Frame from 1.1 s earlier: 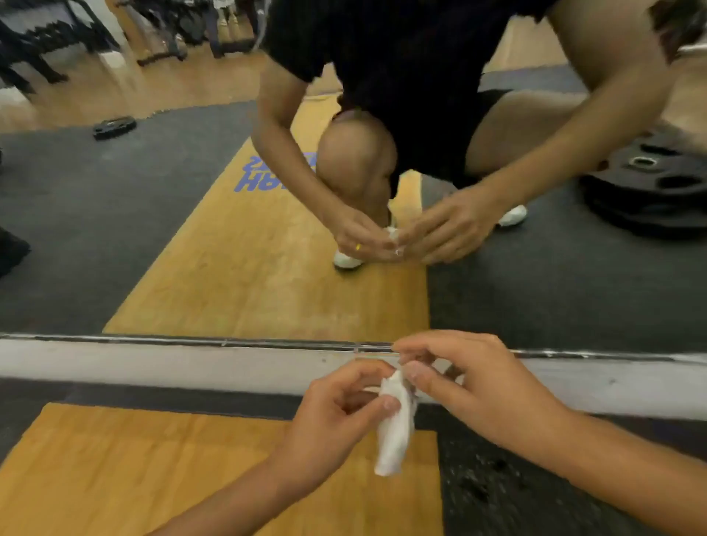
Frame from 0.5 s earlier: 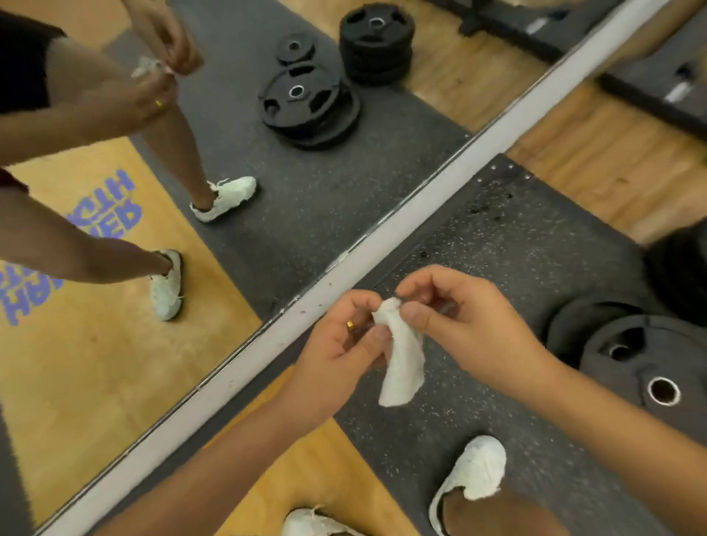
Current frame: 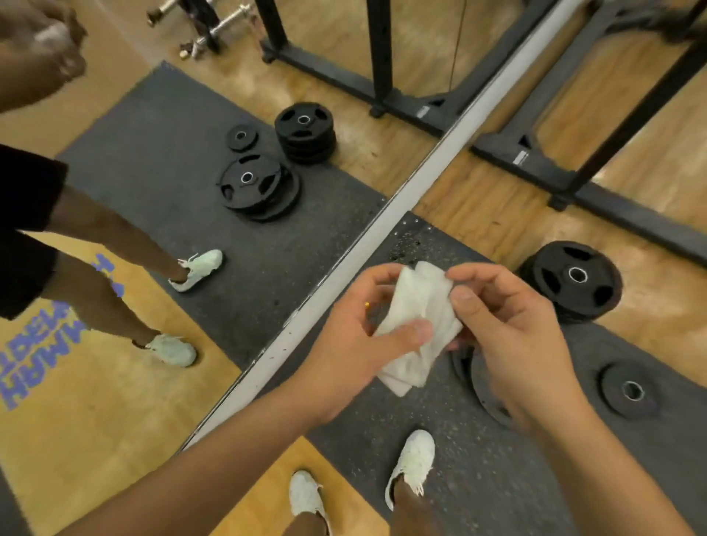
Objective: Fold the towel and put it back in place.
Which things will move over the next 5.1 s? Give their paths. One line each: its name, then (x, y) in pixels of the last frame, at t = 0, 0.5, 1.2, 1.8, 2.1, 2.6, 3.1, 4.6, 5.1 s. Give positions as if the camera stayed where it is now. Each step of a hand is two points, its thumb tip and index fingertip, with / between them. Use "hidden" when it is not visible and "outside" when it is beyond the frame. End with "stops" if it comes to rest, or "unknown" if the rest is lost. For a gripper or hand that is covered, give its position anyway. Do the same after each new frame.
small white towel: (418, 323) (396, 215) (613, 248) hidden hidden hidden hidden outside outside
left hand: (429, 318)/(415, 278) (382, 175)/(406, 136) (482, 181)/(552, 133) unknown
right hand: (455, 292)/(446, 281) (454, 176)/(461, 156) unknown

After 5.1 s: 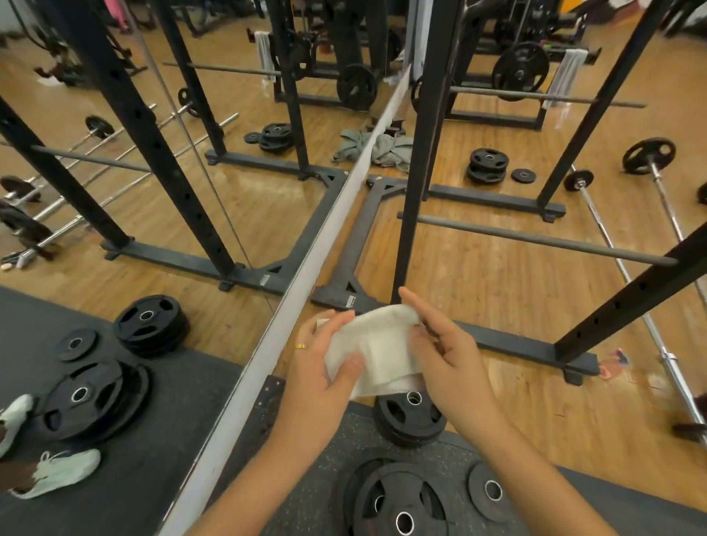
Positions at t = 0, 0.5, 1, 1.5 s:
small white towel: (378, 350) (410, 341) (425, 385) (418, 410)
left hand: (360, 350)/(361, 314) (378, 354)/(409, 326) (405, 398)/(419, 381) (410, 422)/(420, 405)
right hand: (419, 331)/(404, 292) (443, 340)/(433, 312) (460, 397)/(455, 378) (450, 425)/(448, 410)

